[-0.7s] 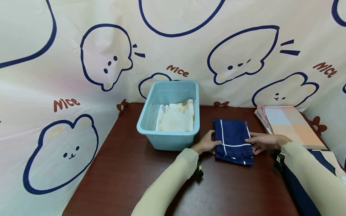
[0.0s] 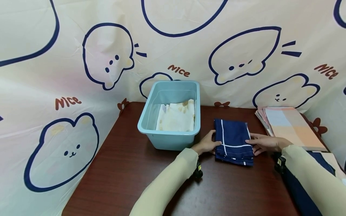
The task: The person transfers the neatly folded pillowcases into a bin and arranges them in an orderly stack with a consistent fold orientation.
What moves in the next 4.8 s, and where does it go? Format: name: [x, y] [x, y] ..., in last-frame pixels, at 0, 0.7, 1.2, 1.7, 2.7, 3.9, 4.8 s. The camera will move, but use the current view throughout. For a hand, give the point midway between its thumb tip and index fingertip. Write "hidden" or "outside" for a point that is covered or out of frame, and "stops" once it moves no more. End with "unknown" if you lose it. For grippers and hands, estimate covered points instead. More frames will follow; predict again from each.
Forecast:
navy pillowcase with white lines: [234, 141] [233, 142] [237, 140] [240, 140] [243, 139] [246, 133] [243, 128]
left hand: [216, 136] [216, 137] [218, 136] [221, 136] [222, 133] [223, 127] [220, 122]
right hand: [241, 137] [240, 138] [245, 134] [251, 133] [254, 131] [260, 125] [257, 120]

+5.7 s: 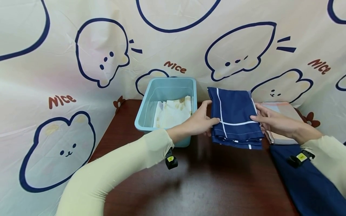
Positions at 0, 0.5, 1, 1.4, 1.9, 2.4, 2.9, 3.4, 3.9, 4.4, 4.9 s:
navy pillowcase with white lines: [234, 116] [229, 113] [222, 113] [218, 112] [213, 109] [206, 106] [200, 104] [193, 102] [188, 99] [182, 97] [178, 95]
left hand: [213, 109] [208, 106] [201, 106] [197, 105] [192, 102] [186, 99] [180, 97] [175, 95] [169, 93] [165, 91] [161, 90]
right hand: [247, 108] [242, 106] [233, 105] [228, 104] [223, 102] [217, 99] [211, 98] [204, 96] [198, 94] [192, 92] [189, 90]

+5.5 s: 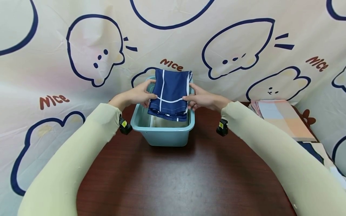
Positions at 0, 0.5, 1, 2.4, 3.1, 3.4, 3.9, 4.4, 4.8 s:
navy pillowcase with white lines: [171, 94] [170, 95] [169, 97] [170, 101] [170, 106] [176, 118] stops
left hand: [154, 88] [153, 90] [153, 91] [151, 95] [152, 96] [153, 99] [153, 100] [154, 101] [160, 103]
right hand: [180, 89] [180, 90] [180, 91] [179, 94] [178, 94] [177, 95] stops

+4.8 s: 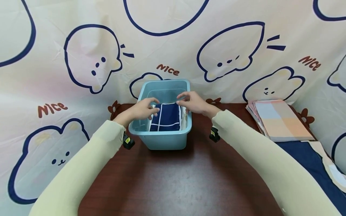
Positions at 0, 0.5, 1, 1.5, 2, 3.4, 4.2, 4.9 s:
left hand: [157, 106] [160, 107] [163, 108] [166, 112] [171, 113] [196, 118] [209, 122] [217, 132]
right hand: [174, 100] [176, 102] [180, 103] [187, 109] [195, 114] [213, 119] [221, 120] [231, 119]

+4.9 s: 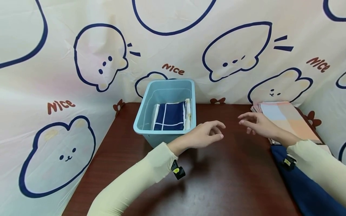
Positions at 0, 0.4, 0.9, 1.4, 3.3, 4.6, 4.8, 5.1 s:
pastel peach checked pillowcase: [285, 121] [285, 121] [285, 121] [285, 121] [285, 121] [253, 124] [247, 125] [245, 126]
left hand: [222, 132] [223, 137] [220, 140] [219, 141] [214, 140] stops
right hand: [235, 120] [240, 121] [246, 123] [255, 124] [274, 131] [240, 134] [234, 135] [231, 135]

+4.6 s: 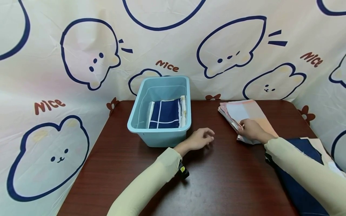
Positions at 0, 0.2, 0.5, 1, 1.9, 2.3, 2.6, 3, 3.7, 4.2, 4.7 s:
pastel peach checked pillowcase: [248, 121] [242, 122] [240, 123] [239, 123] [241, 123] [235, 125] [232, 125] [230, 129] stops
left hand: [211, 136] [210, 136] [211, 136] [213, 135] [210, 132] [209, 130] [208, 129] [206, 130] [212, 131] [212, 129] [210, 128]
right hand: [235, 131] [229, 132] [226, 131] [232, 126] [253, 120] [244, 125] [243, 125] [240, 129] stops

